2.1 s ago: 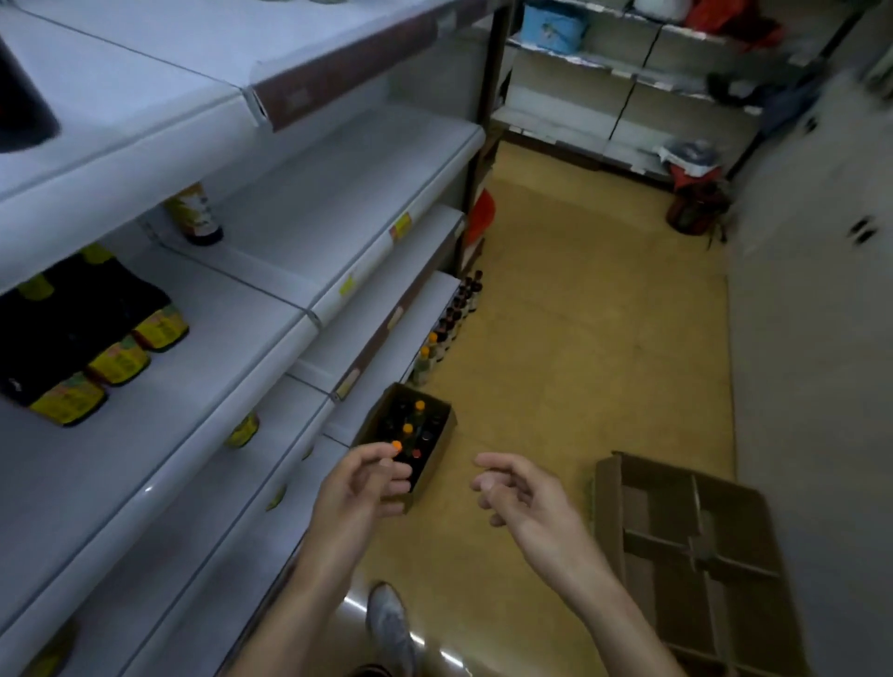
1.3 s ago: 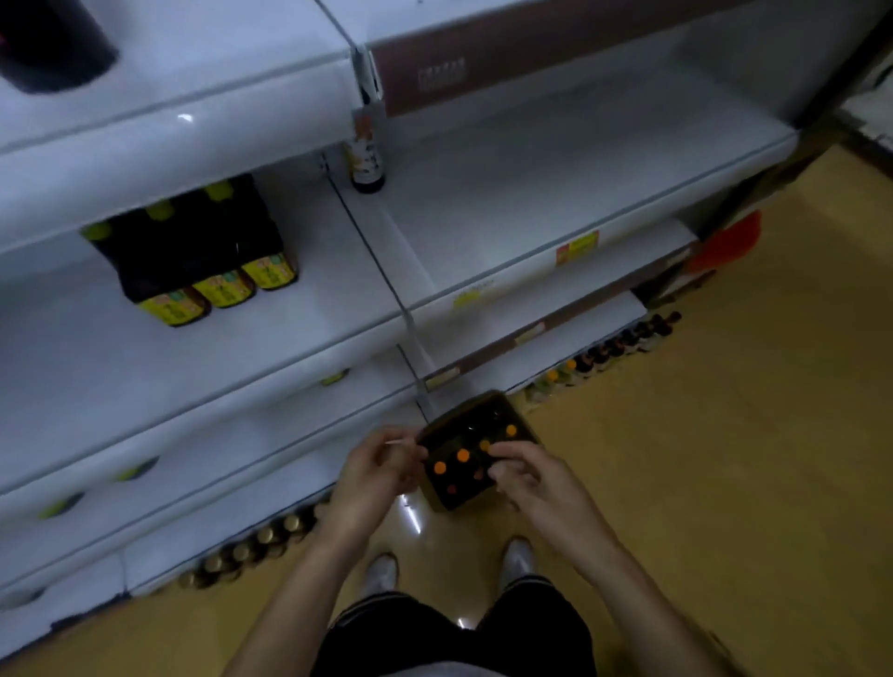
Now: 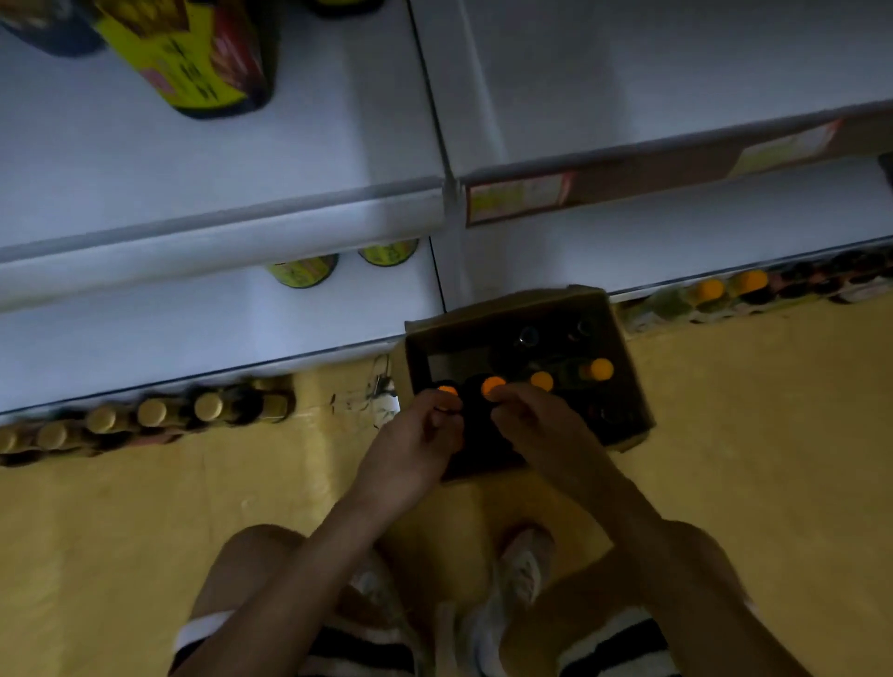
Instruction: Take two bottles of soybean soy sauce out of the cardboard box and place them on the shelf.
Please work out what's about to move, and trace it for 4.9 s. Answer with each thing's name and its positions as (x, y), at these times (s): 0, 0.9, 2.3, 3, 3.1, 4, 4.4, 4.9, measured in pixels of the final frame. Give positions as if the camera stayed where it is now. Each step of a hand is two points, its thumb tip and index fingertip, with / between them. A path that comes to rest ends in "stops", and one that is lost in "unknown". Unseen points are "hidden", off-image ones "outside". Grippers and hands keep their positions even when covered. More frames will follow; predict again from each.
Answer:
orange-capped soybean soy sauce bottle: (448, 399) hidden (452, 385) (449, 418) (429, 433) hidden hidden hidden
orange-capped soybean soy sauce bottle: (490, 398) (488, 397) (488, 381) (509, 390) (517, 402) hidden hidden hidden
left hand: (461, 415)/(466, 403) (466, 428)/(486, 379) (468, 370)/(462, 358) (472, 390)/(461, 368) (459, 399)/(444, 373) unknown
right hand: (494, 410)/(485, 392) (486, 399)/(474, 370) (472, 372)/(480, 364) (480, 371)/(497, 339) (485, 378)/(506, 343) unknown

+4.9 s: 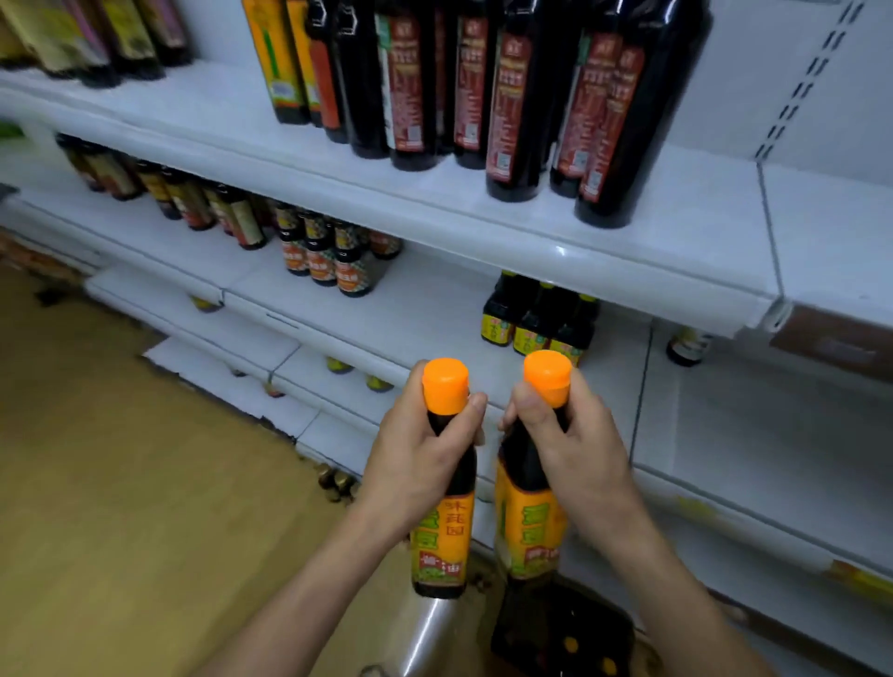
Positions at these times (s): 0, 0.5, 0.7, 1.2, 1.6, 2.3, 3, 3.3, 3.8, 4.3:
orange-capped soybean soy sauce bottle: (444, 486) (329, 481) (257, 467) (39, 418) (22, 366) (104, 240) (143, 121) (172, 54) (225, 19) (257, 46)
orange-capped soybean soy sauce bottle: (533, 475) (384, 452) (299, 427) (75, 374) (47, 312) (125, 195) (94, 96) (117, 51) (182, 1) (231, 15)
left hand: (485, 394)/(466, 402) (314, 371)/(303, 385) (213, 353)/(211, 366) outside outside (31, 105)/(45, 125) outside outside outside outside
right hand: (518, 381)/(514, 407) (335, 360)/(352, 386) (231, 333)/(263, 360) outside/(15, 302) outside (60, 93)/(85, 130) outside/(67, 15) outside outside outside

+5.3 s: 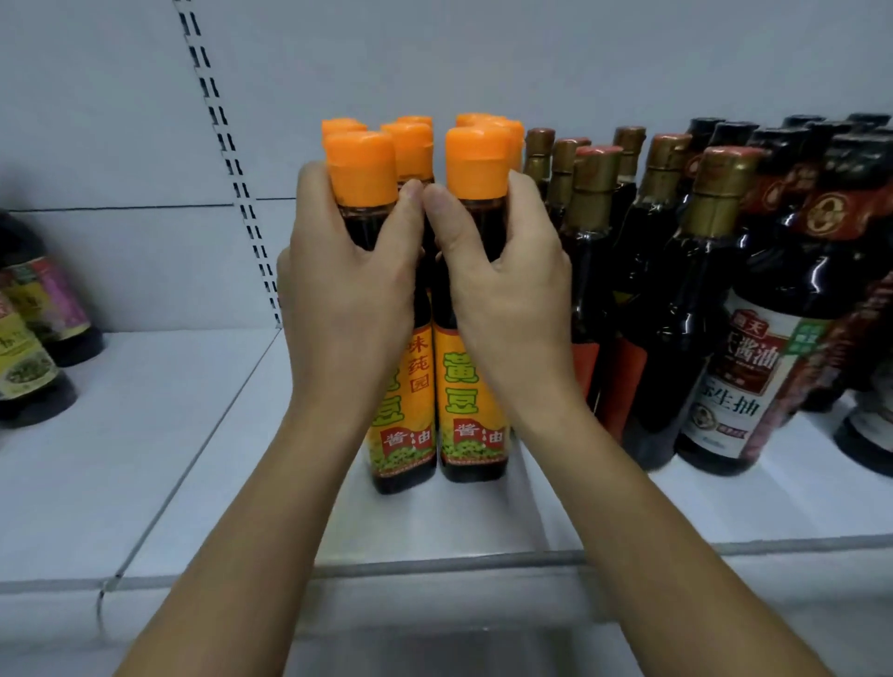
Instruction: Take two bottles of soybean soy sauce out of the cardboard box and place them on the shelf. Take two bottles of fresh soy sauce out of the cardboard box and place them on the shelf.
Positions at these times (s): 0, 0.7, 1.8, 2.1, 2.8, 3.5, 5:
orange-capped soybean soy sauce bottle: (391, 328) (407, 341) (384, 350) (384, 350) hidden hidden hidden
orange-capped soybean soy sauce bottle: (473, 318) (468, 331) (487, 345) (487, 345) hidden hidden hidden
left hand: (413, 175)/(381, 199) (402, 211)/(360, 179) (830, 532)/(815, 457) outside outside outside outside
right hand: (437, 188)/(452, 202) (436, 223)/(488, 171) outside outside outside outside outside

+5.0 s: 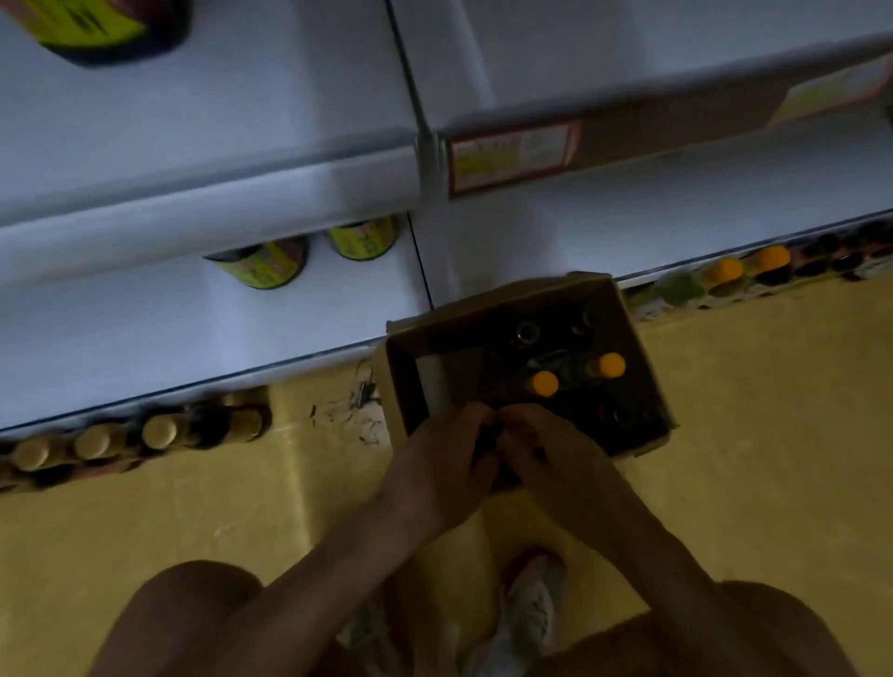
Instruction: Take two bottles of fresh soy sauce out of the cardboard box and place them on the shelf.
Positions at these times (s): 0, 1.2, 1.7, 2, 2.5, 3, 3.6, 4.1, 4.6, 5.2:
red-labelled, gold-necked fresh soy sauce bottle: hidden hidden (446, 405) (446, 401) (448, 410) (447, 390) (449, 375) (455, 387) (436, 558) hidden
red-labelled, gold-necked fresh soy sauce bottle: hidden (499, 444) (494, 433) (494, 429) (493, 434) (495, 433) (503, 420) (522, 399) (530, 526) hidden
left hand: (501, 443)/(501, 418) (461, 425)/(467, 424) (461, 381)/(461, 361) (459, 381)/(455, 357) (463, 388)/(458, 367) (466, 362)/(460, 351) (472, 332)/(471, 329) (503, 299)/(498, 318) (458, 410)/(467, 439) unknown
right hand: (501, 433)/(490, 412) (506, 436)/(491, 423) (489, 409)/(488, 393) (482, 409)/(481, 390) (483, 408)/(484, 398) (481, 402)/(485, 398) (523, 355)/(501, 355) (556, 308)/(518, 318) (535, 398)/(502, 420) unknown

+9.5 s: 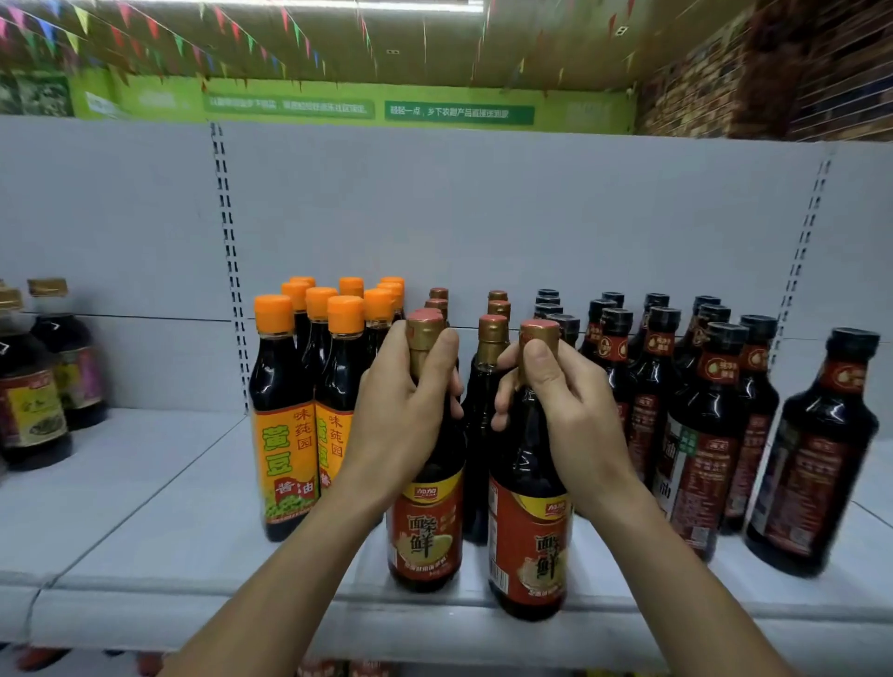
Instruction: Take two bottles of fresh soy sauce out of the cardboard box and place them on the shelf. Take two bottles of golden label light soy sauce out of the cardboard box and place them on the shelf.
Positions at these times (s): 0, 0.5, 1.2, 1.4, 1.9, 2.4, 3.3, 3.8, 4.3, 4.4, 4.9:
red-labelled, gold-necked fresh soy sauce bottle: (426, 461) (439, 469) (434, 461) (434, 462) (430, 462) (398, 466) (387, 461) (386, 461) (373, 470) stops
red-labelled, gold-necked fresh soy sauce bottle: (530, 477) (536, 469) (522, 468) (521, 468) (496, 467) (476, 465) (447, 455) (448, 454) (445, 446) stops
left hand: (451, 330)/(450, 352) (466, 346)/(467, 359) (461, 342)/(452, 357) (460, 344)/(450, 357) (453, 344)/(435, 353) (416, 347)/(399, 349) (397, 353)/(365, 328) (395, 398)/(350, 340) (518, 463)/(525, 437) (563, 474)/(569, 454) outside
right hand: (533, 336)/(500, 364) (546, 333)/(515, 358) (527, 333)/(497, 356) (526, 333)/(497, 355) (499, 331)/(471, 353) (477, 328)/(449, 349) (443, 343)/(431, 358) (441, 370)/(459, 332) (535, 437)/(534, 399) (574, 454)/(569, 418) outside

